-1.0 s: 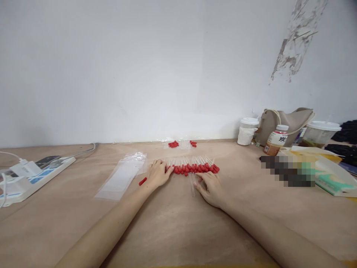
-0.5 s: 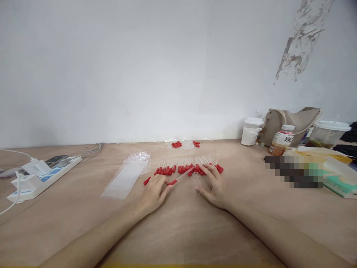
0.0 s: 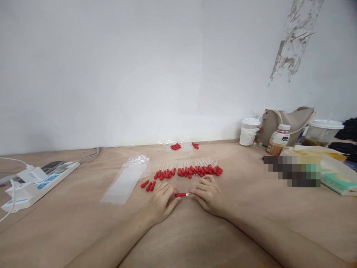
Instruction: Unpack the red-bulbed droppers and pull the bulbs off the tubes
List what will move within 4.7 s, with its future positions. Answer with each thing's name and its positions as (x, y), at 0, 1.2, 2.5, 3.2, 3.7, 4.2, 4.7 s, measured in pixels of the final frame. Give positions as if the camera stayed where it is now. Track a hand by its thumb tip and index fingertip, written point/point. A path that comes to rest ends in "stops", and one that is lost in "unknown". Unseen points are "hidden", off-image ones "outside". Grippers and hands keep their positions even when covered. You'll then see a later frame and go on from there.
red rubber dropper bulb: (180, 195) (166, 190) (146, 180) hidden hidden (149, 180) (149, 180)
clear glass dropper tube: (191, 194) (198, 187) (198, 185) hidden hidden hidden hidden
red rubber dropper bulb: hidden hidden hidden hidden (171, 184) (181, 193) (182, 197)
clear glass dropper tube: hidden hidden hidden hidden (184, 185) (191, 193) (191, 197)
left hand: (179, 198)/(177, 196) (166, 190)/(169, 192) (148, 177)/(147, 179) (172, 175)/(165, 176) (168, 184)/(167, 185) (180, 194)/(178, 196) (184, 198)/(183, 201)
right hand: (192, 195)/(189, 193) (203, 186)/(201, 188) (201, 183)/(199, 184) (206, 177)/(205, 184) (200, 187)/(202, 167) (195, 194)/(191, 192) (196, 196)/(194, 197)

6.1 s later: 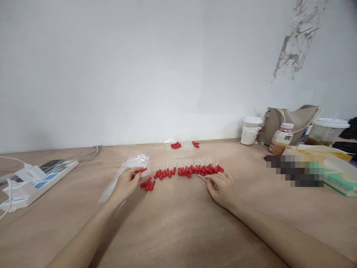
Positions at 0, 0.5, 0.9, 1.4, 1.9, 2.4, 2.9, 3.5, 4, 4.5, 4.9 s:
red rubber dropper bulb: (143, 170) (148, 179) (151, 179) hidden hidden hidden hidden hidden hidden hidden hidden
clear glass dropper tube: (203, 178) (201, 184) (200, 186) hidden hidden hidden hidden hidden hidden hidden hidden
red rubber dropper bulb: (156, 175) (156, 175) (156, 175) (156, 175) (164, 182) (175, 192) (180, 196) (181, 201) (162, 182) (140, 173) (142, 177)
clear glass dropper tube: hidden hidden hidden hidden hidden (189, 187) (189, 196) (190, 200) (195, 181) (192, 180) (191, 184)
left hand: (141, 172)/(144, 169) (151, 181)/(149, 180) (151, 178)/(149, 178) (156, 171)/(152, 174) unknown
right hand: (208, 179)/(205, 180) (203, 185)/(201, 183) (200, 189)/(200, 180) (207, 180)/(203, 175) (206, 179)/(203, 175) (208, 181)/(203, 172) (193, 196)/(191, 196) (195, 200)/(196, 203) (205, 183)/(200, 183) (195, 181)/(193, 185) (192, 186)/(195, 192)

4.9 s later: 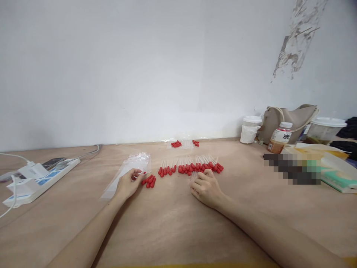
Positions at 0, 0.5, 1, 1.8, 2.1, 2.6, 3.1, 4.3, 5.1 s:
red rubber dropper bulb: hidden hidden hidden hidden hidden (173, 188) (177, 189) (171, 189) (144, 171)
clear glass dropper tube: hidden hidden hidden hidden hidden (186, 193) (188, 190) (190, 189) (194, 180)
left hand: (143, 174)/(141, 173) (142, 173)/(141, 174) (144, 174)/(144, 176) (174, 175)/(171, 173) (184, 169)/(178, 170) (171, 188)/(170, 188) (176, 192)/(175, 189) (168, 188)/(170, 193) (143, 172)/(142, 172)
right hand: (193, 183)/(195, 189) (191, 179)/(193, 183) (182, 196)/(190, 186) (191, 178)/(192, 171) (206, 168)/(205, 172) (195, 187)/(194, 170) (192, 189)/(188, 189) (198, 187)/(196, 190) (194, 179)/(192, 180)

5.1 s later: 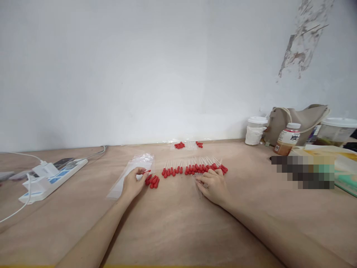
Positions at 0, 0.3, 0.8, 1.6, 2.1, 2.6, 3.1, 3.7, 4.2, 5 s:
red rubber dropper bulb: (181, 170) (181, 170) (181, 170) (179, 182) (172, 180) (178, 190) (181, 195) (159, 168) (146, 170) (147, 175)
clear glass dropper tube: hidden hidden hidden (182, 165) (179, 169) (189, 191) (191, 196) (198, 178) (193, 182) (192, 189)
left hand: (147, 172)/(146, 172) (150, 174)/(149, 175) (161, 169)/(157, 172) (178, 177)/(177, 185) (174, 181)/(173, 186) (179, 193)/(180, 189) (179, 196)/(179, 201) (155, 172)/(159, 167) (144, 170)/(142, 168) (148, 172)/(148, 176)
right hand: (198, 181)/(196, 181) (191, 193)/(194, 185) (201, 179)/(201, 181) (205, 178)/(204, 179) (207, 176)/(204, 168) (194, 191)/(190, 190) (196, 195)/(199, 199) (205, 180)/(202, 179) (192, 180)/(191, 182) (185, 193)/(189, 188)

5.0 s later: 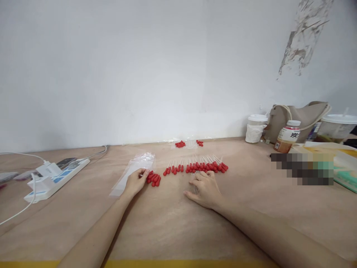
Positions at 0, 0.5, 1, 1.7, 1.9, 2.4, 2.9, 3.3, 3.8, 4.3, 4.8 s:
red rubber dropper bulb: (165, 172) (165, 172) (160, 166) (182, 187) (182, 188) (185, 195) (162, 171) (147, 167) (150, 174) (149, 174) hidden
clear glass dropper tube: hidden hidden (168, 160) (194, 187) (193, 188) (193, 194) (202, 173) (191, 178) (193, 188) hidden hidden
left hand: (149, 171)/(150, 174) (157, 170)/(154, 170) (160, 169)/(158, 171) (177, 189)/(179, 189) (183, 192)/(183, 184) (182, 193)/(183, 197) (159, 175)/(163, 170) (146, 169)/(143, 166) (152, 173)/(150, 173) (148, 169)/(147, 170) (190, 170)/(184, 170)
right hand: (186, 191)/(190, 186) (211, 171)/(209, 174) (211, 176)/(209, 177) (198, 187)/(193, 182) (196, 188)/(193, 188) (198, 193)/(196, 195) (209, 177)/(206, 175) (192, 176)/(190, 179) (185, 199)/(188, 186) (208, 173)/(211, 175) (205, 200)/(214, 186)

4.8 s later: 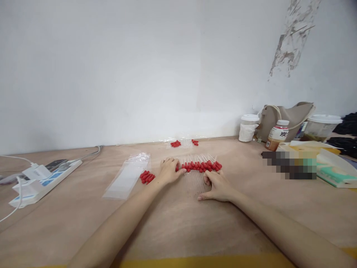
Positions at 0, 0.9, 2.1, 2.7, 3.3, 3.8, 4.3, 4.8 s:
red rubber dropper bulb: (177, 167) (171, 182) (164, 185) (140, 166) (144, 173) (144, 174) hidden hidden
clear glass dropper tube: hidden (182, 172) (194, 185) (192, 173) (185, 183) hidden hidden hidden
left hand: (185, 170)/(179, 169) (167, 185)/(167, 184) (167, 186)/(165, 191) (140, 169)/(139, 163) (146, 173)/(145, 172) (142, 170)/(142, 169) (165, 166)/(161, 168) (166, 165)/(164, 171)
right hand: (200, 199)/(208, 184) (192, 187)/(199, 175) (200, 185)/(202, 191) (196, 174)/(194, 175) (180, 193)/(186, 184) (198, 171)/(200, 174) (212, 174)/(210, 176) (212, 175)/(209, 177)

